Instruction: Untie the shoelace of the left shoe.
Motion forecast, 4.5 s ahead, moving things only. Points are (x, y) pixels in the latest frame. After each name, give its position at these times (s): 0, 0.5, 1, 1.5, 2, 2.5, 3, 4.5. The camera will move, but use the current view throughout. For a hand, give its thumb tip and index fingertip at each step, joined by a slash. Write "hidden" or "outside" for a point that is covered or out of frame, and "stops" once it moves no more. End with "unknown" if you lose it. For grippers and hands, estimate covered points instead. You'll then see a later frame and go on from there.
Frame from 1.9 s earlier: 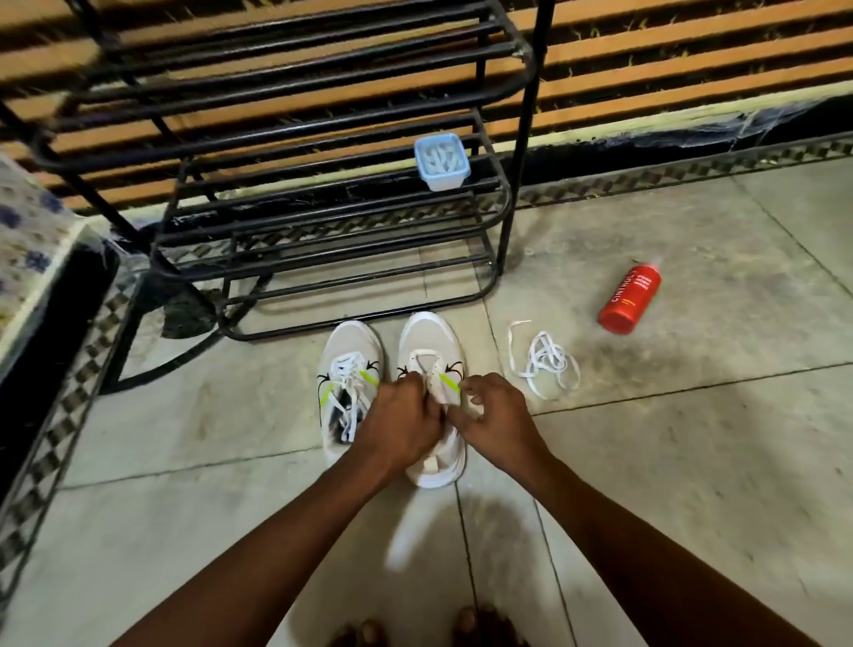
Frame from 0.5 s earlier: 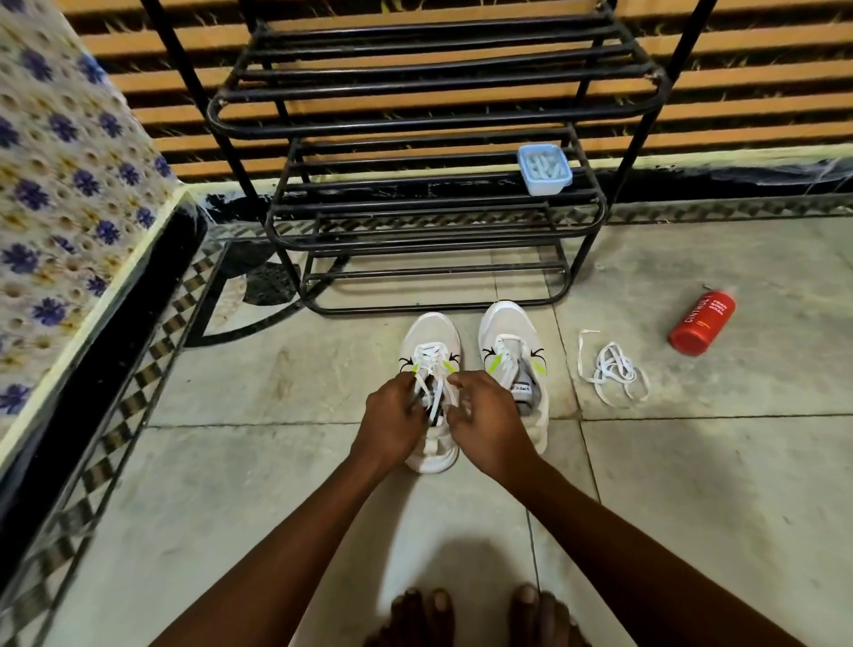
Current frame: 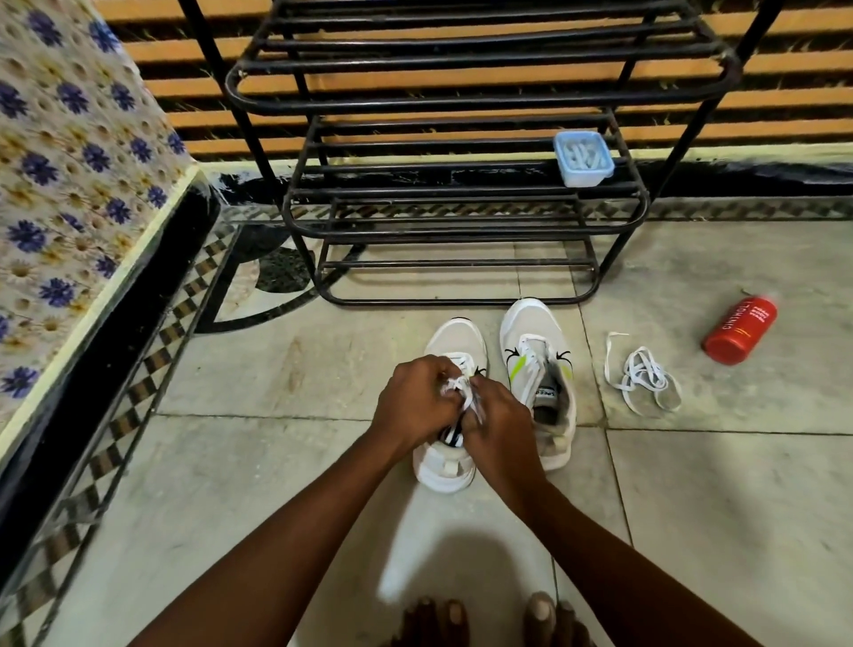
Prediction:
white shoelace: (461, 387) (462, 390) (459, 390) (454, 377) (446, 371) (461, 395) (449, 370) (440, 381)
left hand: (453, 394)/(462, 375) (449, 374)/(444, 378) (456, 387)/(463, 386) (419, 358)/(424, 357) (397, 326)/(404, 330) (450, 401)/(459, 387) (405, 324)/(412, 329) (428, 414)/(422, 364)
right hand: (472, 411)/(469, 381) (478, 411)/(472, 382) (474, 413)/(466, 390) (484, 418)/(480, 410) (471, 427)/(469, 391) (475, 415)/(474, 383) (471, 418)/(481, 369) (466, 408)/(451, 384)

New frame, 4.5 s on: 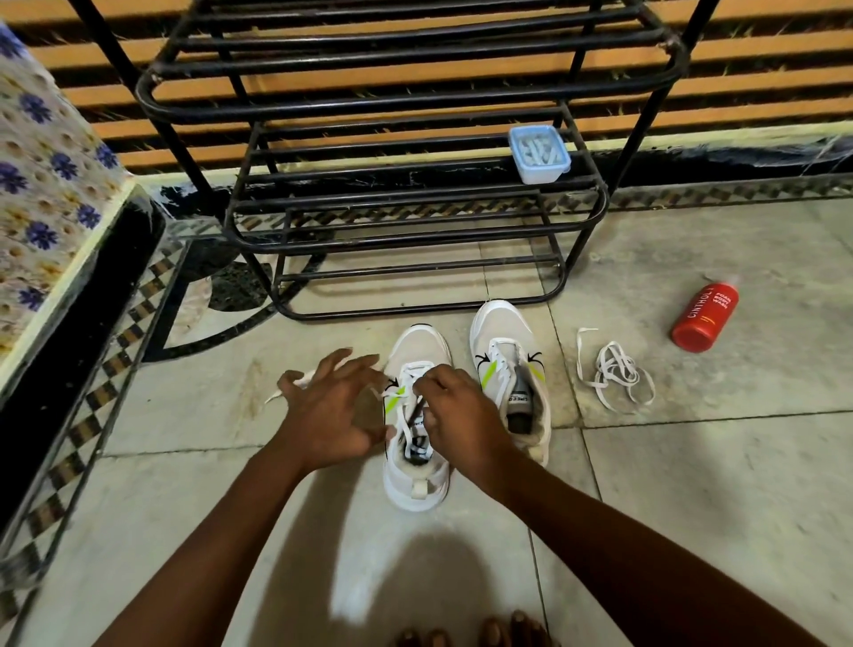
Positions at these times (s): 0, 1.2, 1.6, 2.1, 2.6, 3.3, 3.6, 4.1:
white shoelace: (411, 394) (407, 399) (420, 387) (417, 391) (422, 390) (434, 384) (426, 391) (440, 376)
left hand: (397, 432)/(389, 379) (417, 437)/(405, 389) (422, 436)/(405, 397) (425, 441)/(397, 416) (424, 444)/(388, 416) (426, 445)/(391, 414) (425, 444)/(386, 415) (430, 444)/(382, 408)
right hand: (438, 421)/(420, 397) (431, 404)/(424, 396) (454, 377)/(445, 373) (433, 389)/(435, 387) (434, 385)/(443, 391) (475, 329)/(476, 336) (439, 398)/(449, 388) (512, 290)/(510, 289)

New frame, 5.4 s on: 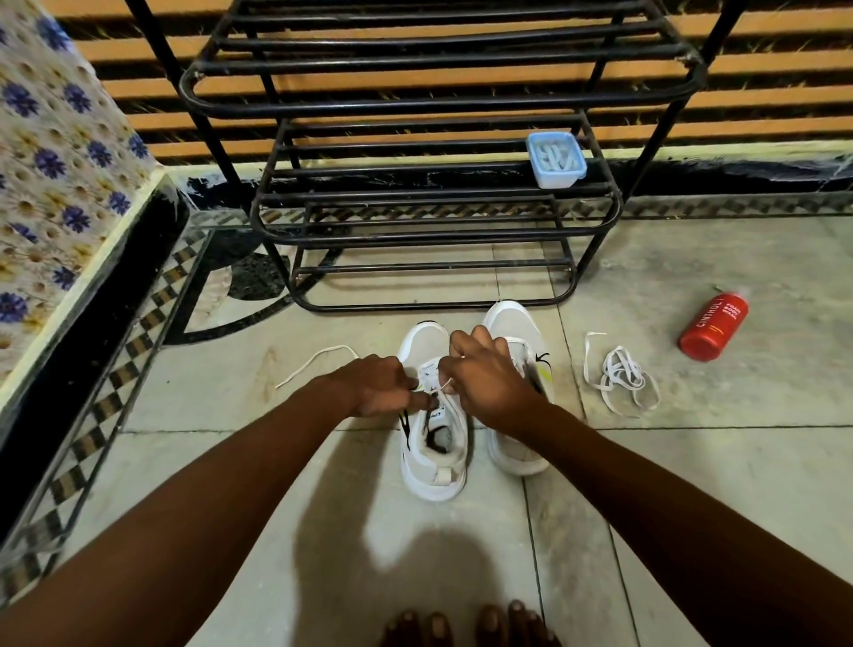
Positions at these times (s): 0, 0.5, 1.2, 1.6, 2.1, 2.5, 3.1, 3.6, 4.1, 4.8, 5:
white shoelace: (435, 384) (453, 371) (448, 375) (433, 372) (440, 373) (435, 372) (439, 372) (429, 370) stops
left hand: (439, 397)/(396, 401) (436, 400)/(395, 406) (431, 393)/(430, 383) (407, 369)/(402, 372) (432, 392)/(433, 388) (413, 382)/(412, 370) (429, 375)/(436, 371) (401, 331)/(406, 330) (393, 343)/(408, 327) (411, 366)/(417, 360) (407, 381)/(414, 372)
right hand: (457, 385)/(449, 388) (497, 332)/(494, 335) (447, 418)/(446, 406) (454, 411)/(450, 404) (449, 407)/(447, 383) (451, 409)/(454, 381) (457, 411)/(460, 365) (459, 412)/(464, 365) (459, 413)/(462, 364) (455, 414)/(455, 372) (453, 411)/(453, 371)

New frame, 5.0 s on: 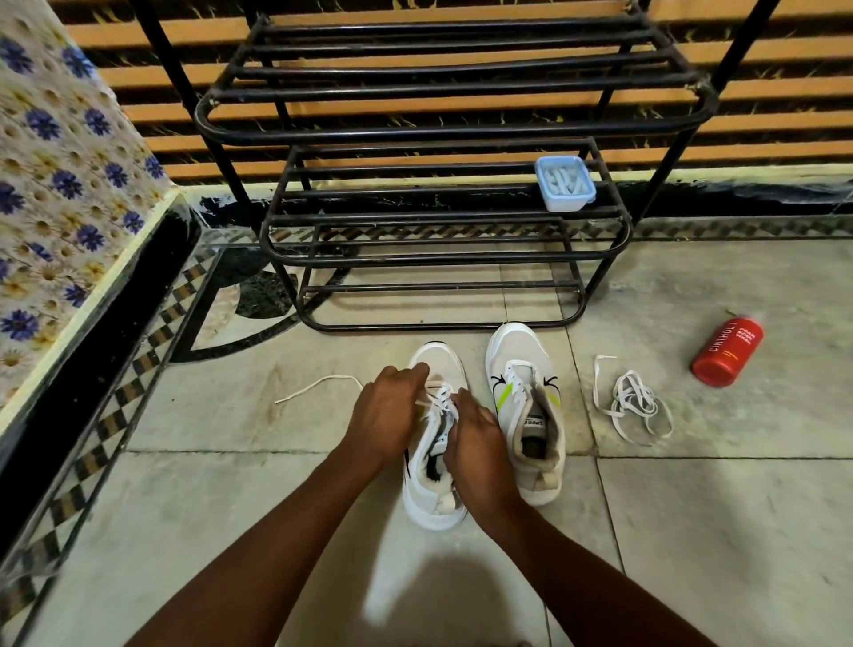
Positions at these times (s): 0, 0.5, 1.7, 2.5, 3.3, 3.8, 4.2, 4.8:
white shoelace: (435, 396) (394, 408) (433, 404) (428, 407) (432, 406) (434, 399) (435, 402) (440, 393)
left hand: (412, 405)/(419, 396) (382, 409)/(368, 388) (445, 466)/(423, 395) (443, 467)/(424, 385) (443, 465)/(425, 388) (445, 462)/(423, 381) (445, 464)/(424, 388) (443, 464)/(422, 379)
right hand: (459, 436)/(459, 395) (457, 429)/(453, 385) (452, 409)/(446, 407) (449, 398)/(436, 390) (440, 409)/(442, 388) (442, 389)/(445, 389) (437, 397)/(446, 402) (448, 366)/(450, 382)

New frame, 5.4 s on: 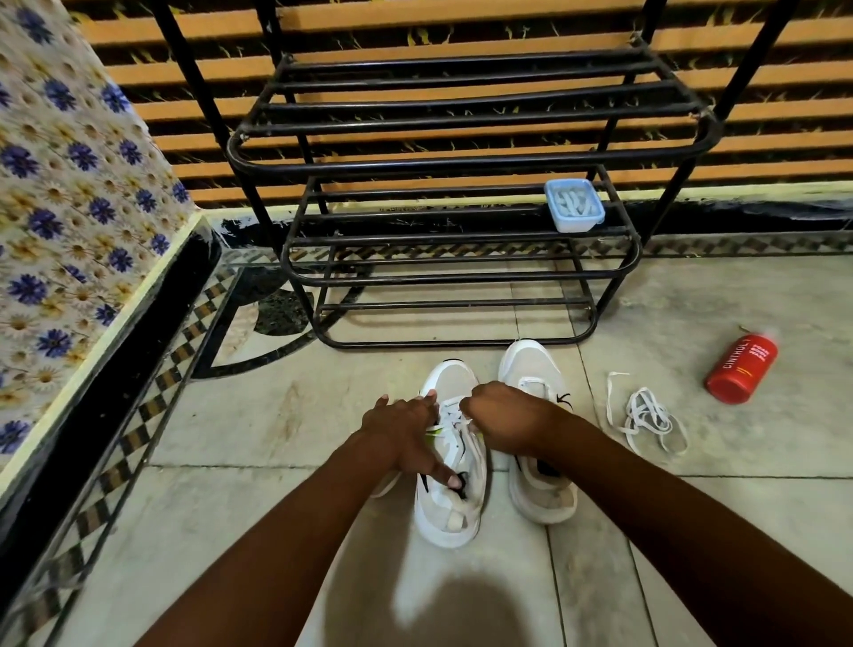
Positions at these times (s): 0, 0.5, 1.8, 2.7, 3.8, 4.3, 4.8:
left hand: (460, 483)/(436, 396) (461, 483)/(437, 394) (449, 468)/(439, 397) (453, 441)/(440, 401) (442, 433)/(437, 400) (450, 450)/(444, 409) (452, 424)/(448, 419)
right hand: (478, 419)/(476, 414) (502, 348)/(500, 366) (479, 424)/(456, 414) (481, 418)/(464, 414) (480, 408)/(468, 411) (484, 432)/(481, 404) (469, 461)/(465, 435)

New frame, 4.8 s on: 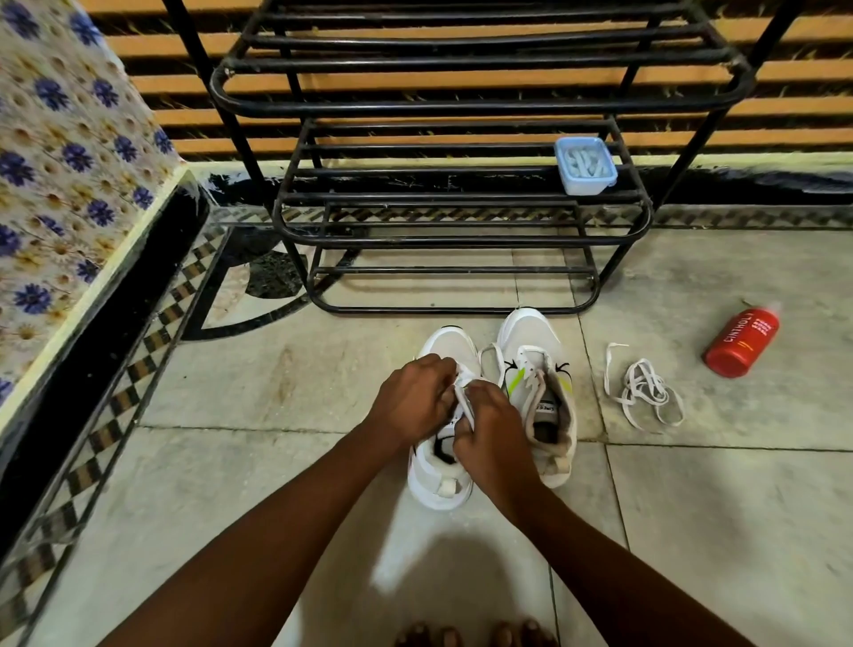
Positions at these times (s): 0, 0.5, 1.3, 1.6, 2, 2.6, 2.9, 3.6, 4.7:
white shoelace: (461, 384) (447, 377) (444, 371) (447, 365) (440, 367) (434, 370) (435, 372) (426, 379) (421, 388)
left hand: (449, 391)/(446, 386) (421, 371)/(426, 373) (417, 369)/(426, 365) (428, 342)/(434, 361) (435, 350)/(432, 340) (422, 341)/(421, 346) (417, 356)/(424, 352) (429, 375)/(428, 374) (446, 432)/(448, 363)
right hand: (466, 427)/(463, 402) (470, 424)/(471, 395) (471, 429)/(473, 385) (475, 422)/(477, 383) (472, 424)/(475, 386) (474, 428)/(477, 385) (471, 426)/(476, 385) (476, 425)/(475, 384) (462, 388)/(453, 375)

